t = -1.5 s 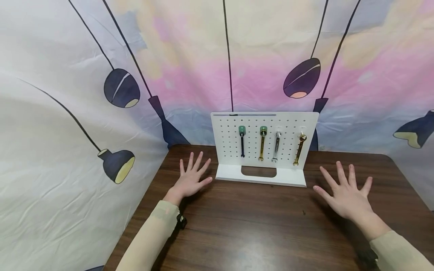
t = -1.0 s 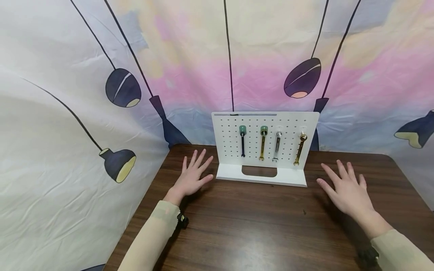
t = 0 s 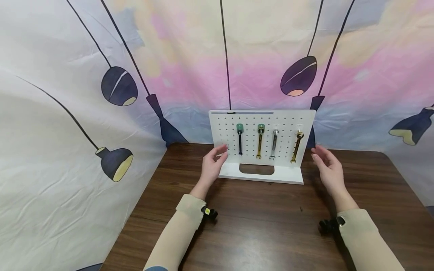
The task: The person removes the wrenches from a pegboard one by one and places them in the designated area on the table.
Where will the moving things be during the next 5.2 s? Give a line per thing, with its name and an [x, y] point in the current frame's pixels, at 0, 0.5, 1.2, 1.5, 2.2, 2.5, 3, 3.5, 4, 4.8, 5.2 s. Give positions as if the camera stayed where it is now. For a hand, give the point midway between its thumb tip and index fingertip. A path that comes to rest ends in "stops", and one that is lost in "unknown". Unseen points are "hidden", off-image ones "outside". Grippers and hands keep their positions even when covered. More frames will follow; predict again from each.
left hand: [222, 149] [232, 141] [233, 142] [234, 142] [236, 144] [237, 146] [238, 151] [237, 154] stops
right hand: [311, 150] [303, 136] [299, 139] stops

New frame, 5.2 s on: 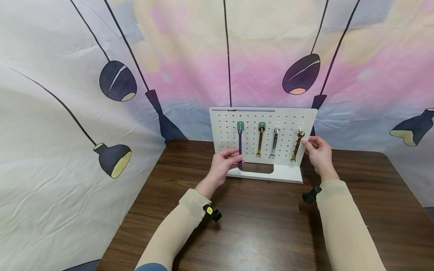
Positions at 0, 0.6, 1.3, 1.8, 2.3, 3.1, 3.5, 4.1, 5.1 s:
purple wrench: [240, 149] [241, 148] [236, 163] [246, 184] [274, 197] [281, 200] [284, 202] [285, 202] [287, 203]
left hand: [236, 154] [238, 153] [232, 171] [241, 190] [271, 203] [279, 206] [279, 207] [280, 208] [283, 208]

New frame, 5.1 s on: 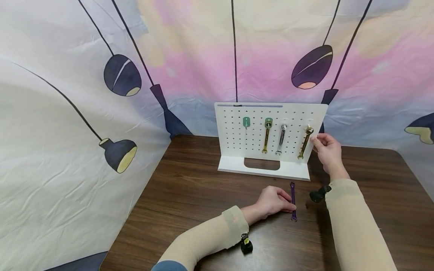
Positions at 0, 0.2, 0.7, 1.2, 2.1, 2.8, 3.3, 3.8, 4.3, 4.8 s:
left hand: [289, 207] [289, 206] [285, 198] [267, 175] [257, 151] [260, 139] stops

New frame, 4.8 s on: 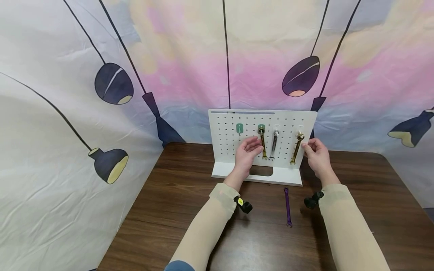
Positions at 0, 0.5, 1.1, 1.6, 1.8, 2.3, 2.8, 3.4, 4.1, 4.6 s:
gold wrench: [263, 145] [263, 145] [266, 145] [263, 148] [261, 150] [260, 154] [262, 156] [261, 158] stops
left hand: [256, 143] [255, 142] [258, 142] [257, 143] [258, 145] [257, 155] [258, 162] stops

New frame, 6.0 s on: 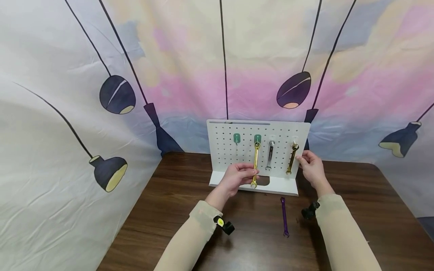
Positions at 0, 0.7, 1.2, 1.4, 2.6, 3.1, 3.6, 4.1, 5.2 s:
gold wrench: [256, 165] [256, 164] [257, 165] [257, 165] [267, 202] [268, 204] [269, 207] [272, 211] [273, 215]
left hand: [252, 170] [253, 169] [254, 170] [254, 172] [262, 208] [265, 211] [266, 213] [268, 216] [269, 220]

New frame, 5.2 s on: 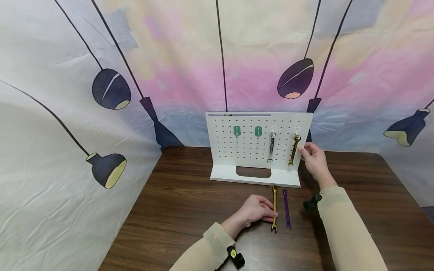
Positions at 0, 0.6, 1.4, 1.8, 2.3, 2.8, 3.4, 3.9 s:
left hand: [271, 214] [272, 214] [273, 215] [273, 214] [273, 214] [272, 211] [266, 192] [261, 168]

